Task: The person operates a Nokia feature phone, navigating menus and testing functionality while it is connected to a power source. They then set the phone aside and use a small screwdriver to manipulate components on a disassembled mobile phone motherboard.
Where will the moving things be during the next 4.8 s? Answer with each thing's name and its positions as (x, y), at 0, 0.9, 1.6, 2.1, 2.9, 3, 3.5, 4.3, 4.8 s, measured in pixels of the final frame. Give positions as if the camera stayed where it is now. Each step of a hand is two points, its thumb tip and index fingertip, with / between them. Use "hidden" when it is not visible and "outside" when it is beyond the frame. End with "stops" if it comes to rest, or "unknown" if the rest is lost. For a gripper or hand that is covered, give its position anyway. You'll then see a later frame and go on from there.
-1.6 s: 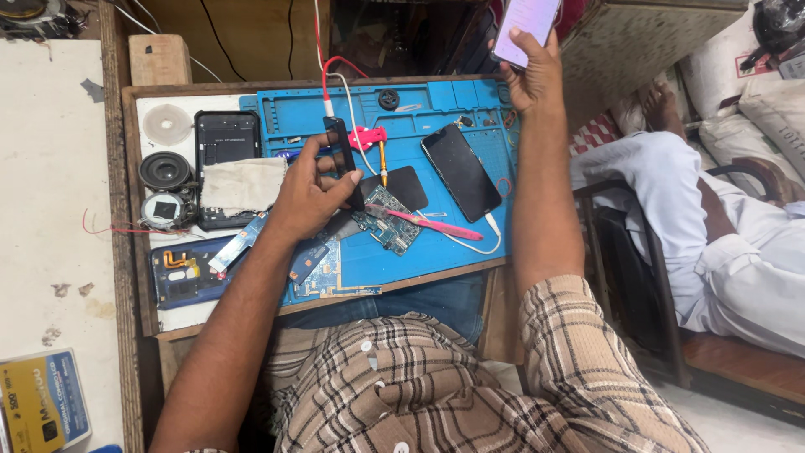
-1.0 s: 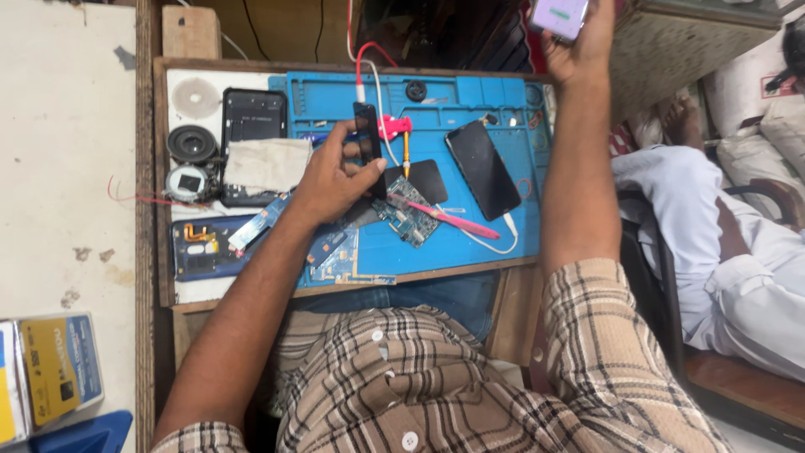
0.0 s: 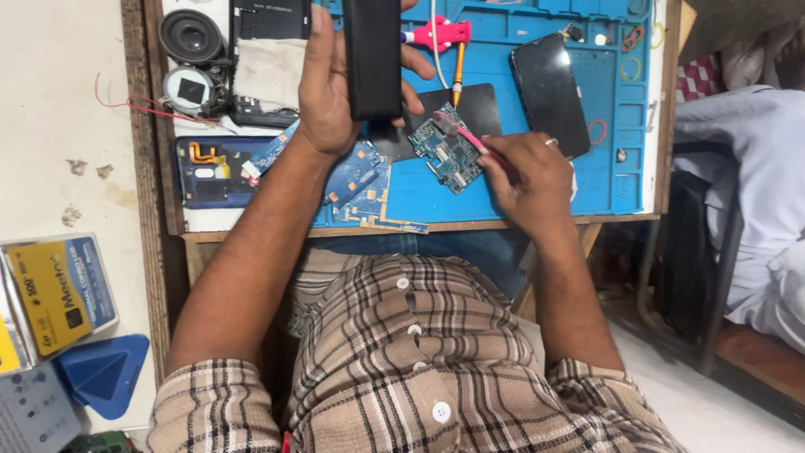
black Nokia feature phone: (374, 50) (302, 6) (300, 11) outside (376, 20) (379, 19) (361, 70) stops
pink toothbrush: (483, 148) (617, 101) stops
blue and pink novelty toothbrush: (415, 37) (415, 37) (476, 15) (474, 129) (471, 174) (470, 175) (522, 163) (483, 176) (522, 159)
small teal circuit board: (449, 148) (449, 148) (449, 148) (446, 139) (443, 135) (440, 134) (482, 123) (452, 142) (473, 131)
blue L-shaped motherboard: (366, 204) (366, 204) (366, 204) (366, 204) (366, 204) (366, 204) (366, 204) (403, 200) (399, 175)
blue circuit board with narrow arm: (345, 170) (345, 170) (345, 170) (345, 170) (345, 170) (345, 170) (344, 125) (348, 140) (273, 190)
left hand: (311, 19)/(408, 9) (336, 5)/outside outside (360, 28)/outside (386, 62)/outside (388, 63)/outside (369, 254)/(406, 147) (392, 211)/(392, 195) (434, 206)/(429, 182)
right hand: (483, 156)/(491, 140) (503, 77)/(500, 49) (455, 36)/(453, 13) (442, 155)/(468, 101) (454, 187)/(466, 139) (454, 184)/(466, 138) (482, 169)/(509, 134) (464, 186)/(478, 152) (479, 166)/(497, 150)

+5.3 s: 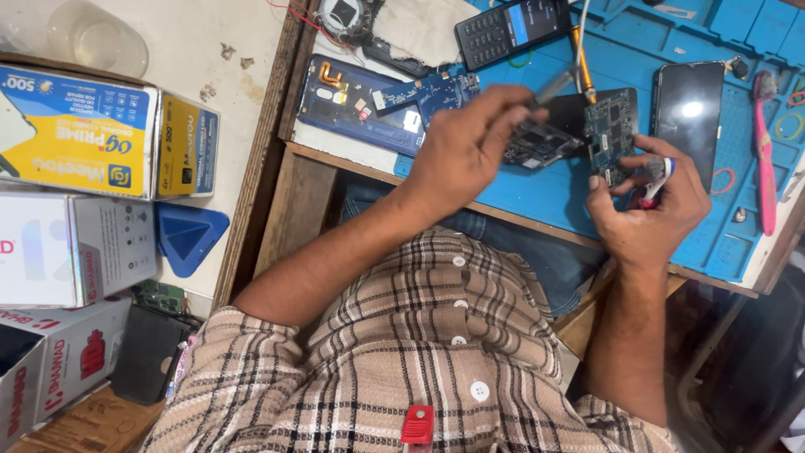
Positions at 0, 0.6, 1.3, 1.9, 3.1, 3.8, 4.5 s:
blue and pink novelty toothbrush: (655, 184) (614, 195) (626, 194) (645, 135) (607, 138) stops
small teal circuit board: (611, 136) (576, 151) (591, 138) (607, 141) (586, 129) stops
blue L-shaped motherboard: (538, 136) (537, 128) (582, 168) (595, 105) (594, 122) (545, 122) (535, 127)
thin metal screwdriver bit: hidden hidden hidden hidden (613, 205) (553, 163) (543, 155)
left hand: (522, 117)/(532, 99) (491, 87)/(499, 73) (544, 136)/(555, 101) (507, 114)/(499, 55) (511, 143)/(535, 86) (520, 169)/(544, 90) (522, 172)/(541, 96)
right hand: (599, 180)/(626, 167) (567, 195)/(592, 180) (555, 190)/(570, 156) (595, 170)/(600, 134) (629, 205)/(635, 194) (558, 158)/(569, 141) (551, 154)/(549, 145)

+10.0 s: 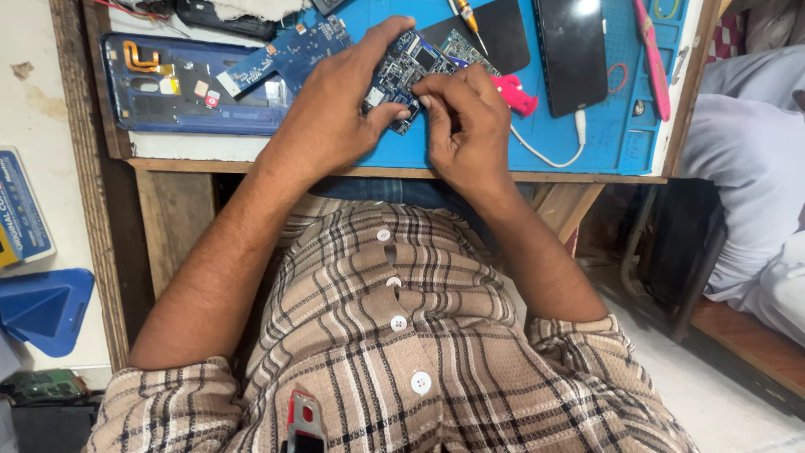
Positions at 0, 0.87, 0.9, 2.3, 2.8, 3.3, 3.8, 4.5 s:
blue L-shaped motherboard: (405, 78) (403, 80) (403, 80) (413, 39) (407, 52) (401, 68) (401, 65) (387, 66)
thin metal screwdriver bit: (416, 96) (423, 93) (421, 94) hidden hidden (426, 71) (421, 70) hidden
left hand: (412, 117)/(407, 20) (411, 115)/(407, 17) (410, 116)/(406, 17) (412, 84)/outside (399, 100)/outside (403, 107)/outside (406, 108)/outside (392, 105)/outside
right hand: (430, 92)/(423, 84) (431, 92)/(425, 84) (431, 92)/(425, 84) (447, 59)/(445, 42) (448, 69)/(445, 56) (436, 77)/(436, 56) (432, 77)/(429, 66) (422, 78)/(418, 68)

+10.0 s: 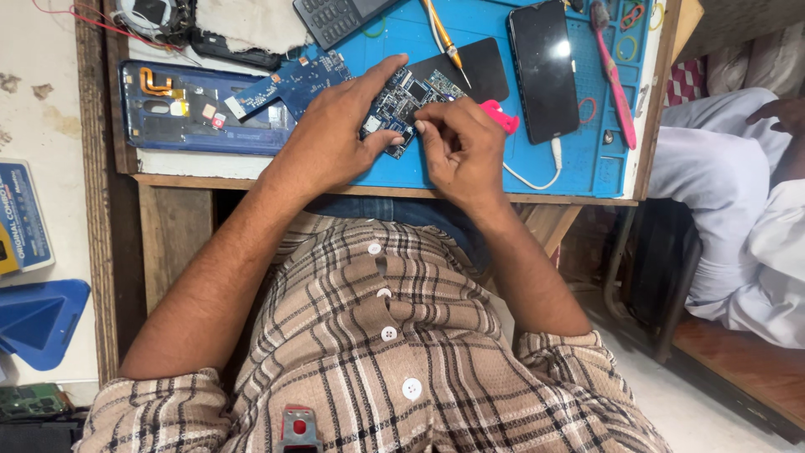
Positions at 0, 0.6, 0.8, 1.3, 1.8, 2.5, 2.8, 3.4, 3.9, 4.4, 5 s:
blue L-shaped motherboard: (395, 108) (397, 109) (398, 109) (396, 107) (395, 108) (397, 108) (396, 108) (399, 90) (409, 86) (399, 92) (401, 111)
left hand: (404, 143)/(401, 54) (404, 143)/(400, 55) (403, 142)/(400, 54) (403, 143)/(399, 54) (405, 141)/(401, 51) (404, 141)/(401, 52) (403, 142)/(400, 53) (402, 128)/(404, 29) (410, 119)/(412, 13) (405, 102)/(406, 25) (396, 119)/(401, 53)
right hand: (426, 122)/(424, 113) (423, 122)/(422, 114) (423, 121)/(423, 113) (423, 123)/(422, 115) (422, 124)/(422, 116) (421, 120)/(420, 113) (419, 121)/(417, 113) (420, 111)/(419, 101) (443, 97)/(446, 67) (435, 116)/(432, 95) (427, 132)/(423, 110)

